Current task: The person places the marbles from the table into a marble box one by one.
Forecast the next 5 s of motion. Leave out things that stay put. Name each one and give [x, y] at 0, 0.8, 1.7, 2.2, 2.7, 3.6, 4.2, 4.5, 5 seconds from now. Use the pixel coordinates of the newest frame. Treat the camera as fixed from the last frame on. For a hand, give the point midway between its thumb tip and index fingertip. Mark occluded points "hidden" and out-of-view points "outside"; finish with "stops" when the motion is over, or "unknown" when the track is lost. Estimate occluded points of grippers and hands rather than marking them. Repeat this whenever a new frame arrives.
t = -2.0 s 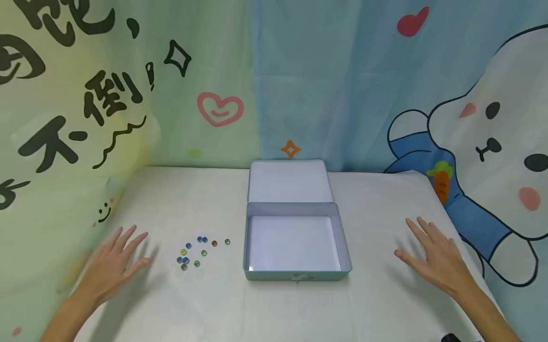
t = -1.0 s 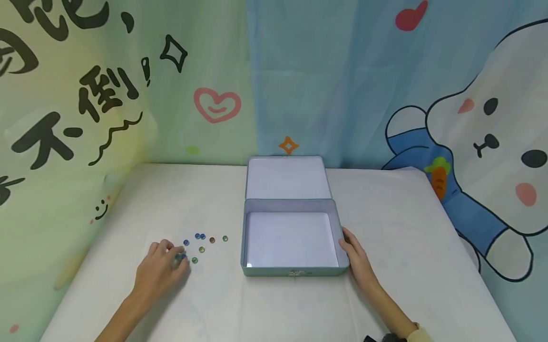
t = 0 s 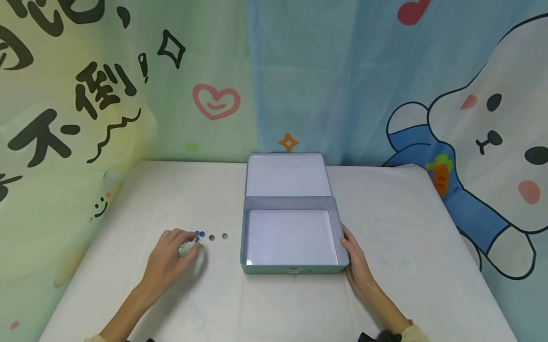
dark blue glass marble: [197, 239] [251, 215] [322, 216] [325, 225] stops
left hand: [206, 240] [258, 216] [328, 217] [330, 223] [331, 225] [249, 210] [184, 246] [183, 245] [192, 241]

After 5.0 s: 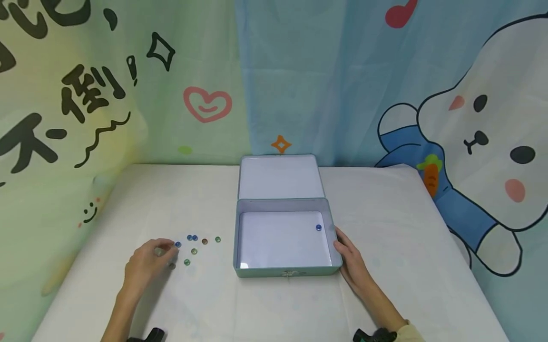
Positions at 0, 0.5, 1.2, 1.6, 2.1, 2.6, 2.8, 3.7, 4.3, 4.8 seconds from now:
yellow glass marble: [174, 248] [173, 246] [188, 233] [216, 221] [277, 207] [320, 210] [319, 215] [315, 220] [320, 219] [320, 219]
left hand: [184, 245] [181, 242] [198, 234] [227, 223] [286, 209] [329, 212] [327, 218] [323, 224] [307, 198] [196, 229]

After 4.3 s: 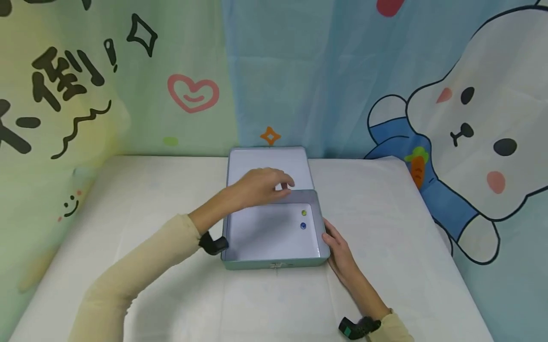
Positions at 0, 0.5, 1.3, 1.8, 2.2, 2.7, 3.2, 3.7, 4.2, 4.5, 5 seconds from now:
brownish green glass marble: [158, 260] [158, 260] [159, 260] [159, 260] [160, 259] [170, 249] [221, 221] [282, 189] [302, 208] [299, 215] [298, 214]
left hand: [296, 190] [183, 223] [171, 259] [171, 259] [173, 260] [184, 247] [231, 222] [290, 192] [310, 211] [308, 218] [308, 219]

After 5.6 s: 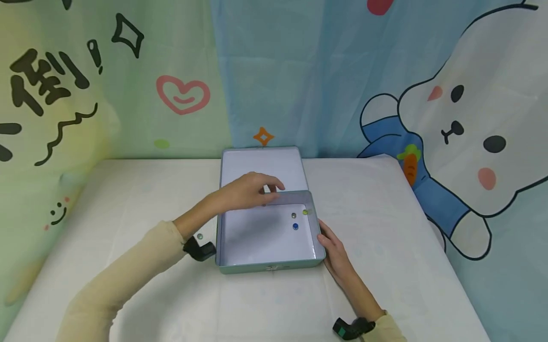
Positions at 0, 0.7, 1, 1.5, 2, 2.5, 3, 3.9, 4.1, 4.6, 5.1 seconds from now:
light blue glass marble: [148, 258] [148, 258] [148, 258] [149, 257] [149, 257] [150, 256] [150, 256] [187, 238] [200, 231] [254, 204] [290, 200]
left hand: [286, 196] [157, 243] [152, 253] [162, 256] [162, 258] [161, 257] [162, 255] [198, 240] [212, 233] [263, 208] [297, 204]

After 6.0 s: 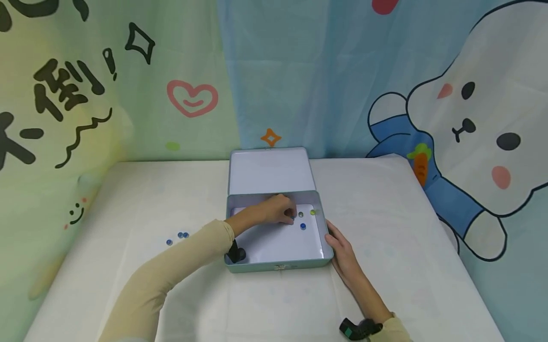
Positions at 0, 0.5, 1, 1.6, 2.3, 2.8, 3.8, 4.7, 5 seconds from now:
green glass marble: [178, 259] [178, 259] [178, 259] [178, 259] [178, 257] [180, 257] [253, 201] [284, 211] [284, 216]
left hand: [301, 219] [297, 206] [202, 218] [176, 245] [189, 257] [192, 257] [263, 204] [293, 214] [292, 218]

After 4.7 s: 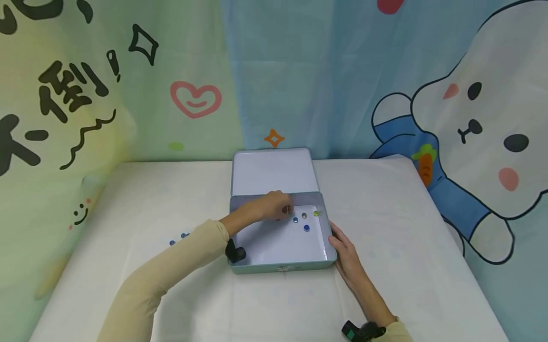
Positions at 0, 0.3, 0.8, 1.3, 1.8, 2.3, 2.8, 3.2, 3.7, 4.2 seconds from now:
green glass marble: [287, 213] [287, 217] [288, 219] [292, 229] stops
pale green glass marble: [187, 249] [187, 249] [187, 249] [187, 249] [187, 249] [187, 249] [188, 249] [191, 249] [192, 248] [208, 233]
left hand: [296, 215] [295, 219] [294, 220] [271, 200] [197, 236] [190, 251] [199, 250] [202, 250] [203, 251] [219, 234]

